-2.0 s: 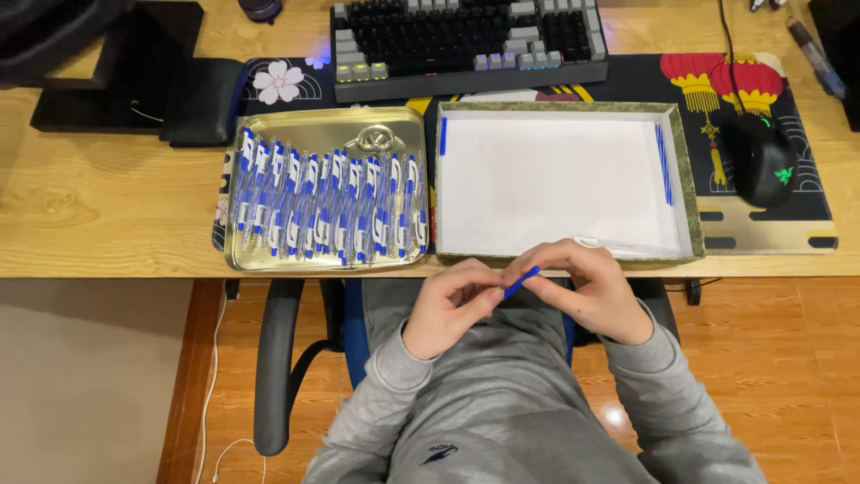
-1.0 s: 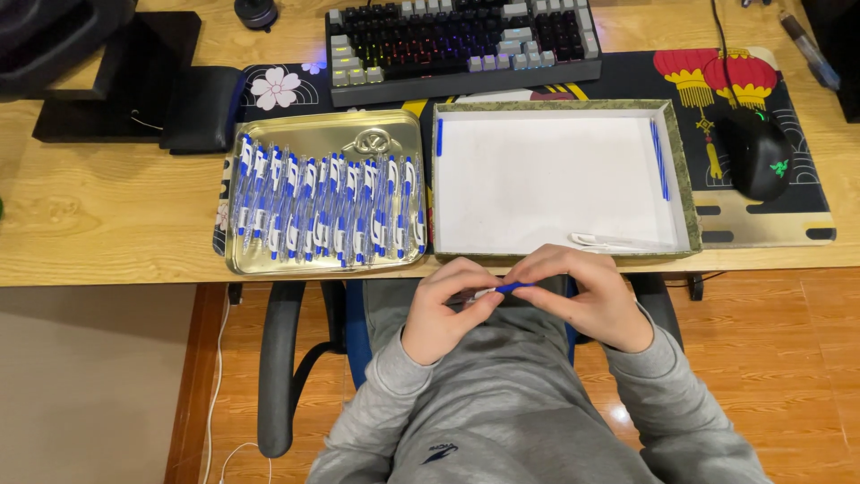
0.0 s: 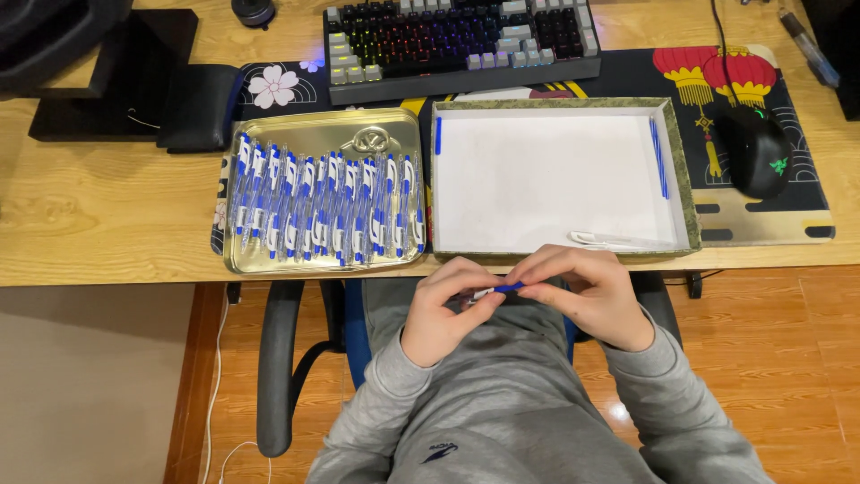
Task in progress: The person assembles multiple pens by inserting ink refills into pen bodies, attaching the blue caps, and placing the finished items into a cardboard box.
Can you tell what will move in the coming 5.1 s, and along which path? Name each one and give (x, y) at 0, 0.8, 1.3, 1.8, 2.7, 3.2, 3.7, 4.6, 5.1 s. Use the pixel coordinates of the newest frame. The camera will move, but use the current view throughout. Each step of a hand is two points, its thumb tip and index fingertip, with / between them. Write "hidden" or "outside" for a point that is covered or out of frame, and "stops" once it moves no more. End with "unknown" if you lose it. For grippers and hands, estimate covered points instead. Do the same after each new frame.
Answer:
clear pen with white clip: (473, 296) (463, 289) (493, 301) (379, 197) (388, 182) (388, 202) stops
blue ink refill: (657, 159) (657, 159) (657, 159) (657, 159) (648, 147) (644, 159) (642, 151) (611, 177) (611, 182)
clear pen with white clip: hidden hidden hidden hidden hidden hidden hidden (239, 189) (239, 210)
left hand: (502, 294)/(502, 281) (493, 285)/(492, 266) (493, 302)/(490, 291) (374, 211)/(370, 191) (411, 199)/(403, 186) (500, 255)/(477, 255) (503, 257)/(482, 255) (253, 216)/(220, 202) (250, 221)/(241, 219)
right hand: (516, 294)/(519, 283) (502, 286)/(488, 279) (526, 304)/(516, 286) (593, 257)/(583, 239) (614, 184)/(631, 180) (716, 138)/(750, 108) (624, 175)/(636, 166) (620, 184)/(614, 165) (611, 186)/(593, 182)

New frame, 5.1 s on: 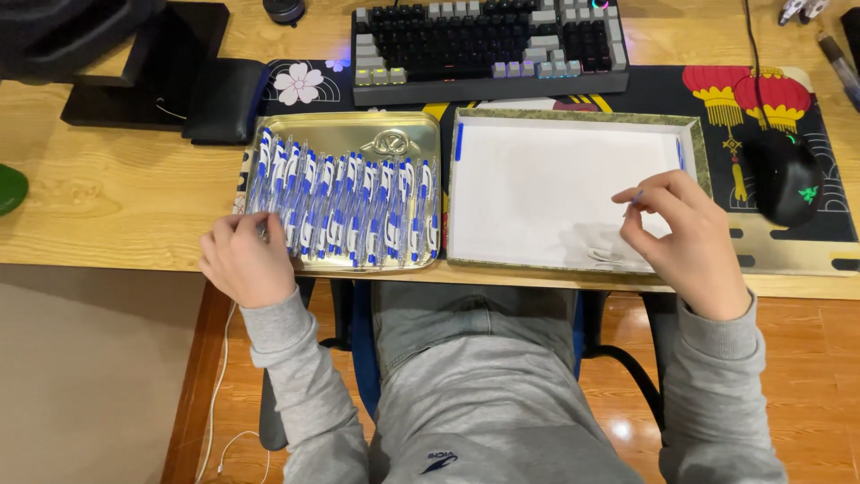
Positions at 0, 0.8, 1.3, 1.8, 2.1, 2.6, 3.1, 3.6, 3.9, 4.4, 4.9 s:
blue ink refill: (636, 200) (587, 267) (549, 292) (560, 299) (551, 305) (564, 294) (598, 272) (581, 309) (534, 147) (490, 152) (481, 149)
clear pen with white clip: (259, 204) (423, 250) (479, 267) (487, 284) (486, 277) (502, 307) (495, 291) (513, 302) (517, 284) (521, 296) (520, 292)
blue pen cap: hidden hidden (494, 253) (495, 280) (493, 275) (502, 330) (502, 292) (546, 297) (531, 187) (469, 143) (469, 143)
left hand: (270, 216)/(261, 213) (428, 262)/(438, 242) (483, 272)/(491, 257) (497, 293)/(503, 279) (493, 285)/(495, 264) (513, 308)/(510, 297) (508, 297)/(496, 282) (522, 309)/(520, 296) (519, 295)/(521, 282) (518, 302)/(528, 291) (518, 301)/(527, 288)
right hand: (636, 205)/(618, 200) (563, 263)/(572, 259) (517, 299)/(528, 295) (525, 296)/(516, 296) (518, 297)/(508, 293) (521, 303)/(523, 299) (588, 261)/(543, 270) (526, 293)/(517, 291) (523, 156)/(544, 174) (471, 175)/(488, 157) (462, 169)/(476, 147)

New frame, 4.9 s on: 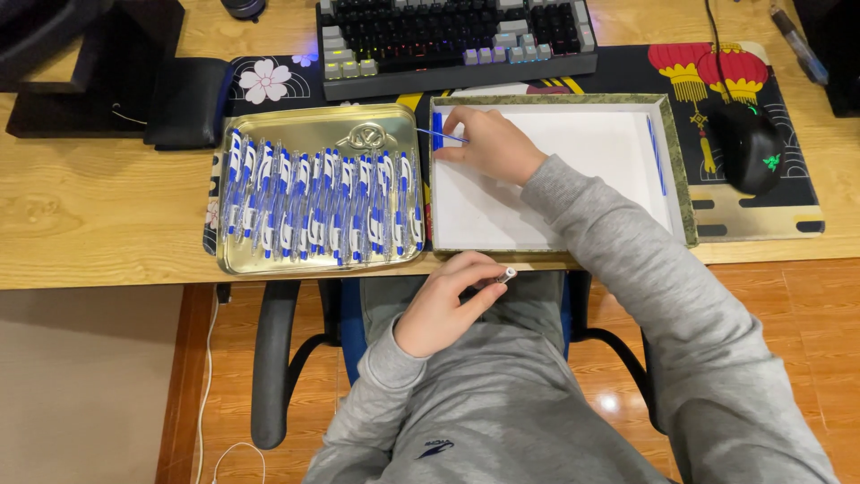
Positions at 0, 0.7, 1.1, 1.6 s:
blue ink refill: (454, 137) (488, 230) (552, 177) (746, 107)
clear pen with white clip: (503, 277) (437, 231) (491, 216) (711, 130)
blue ink refill with spring: hidden (445, 231) (486, 220) (512, 246)
left hand: (502, 286)/(509, 273) (394, 237)/(384, 224) (443, 256)/(446, 239) (486, 269)/(496, 267)
right hand: (437, 158)/(449, 136) (478, 256)/(466, 220) (511, 205)/(510, 189) (686, 145)/(660, 128)

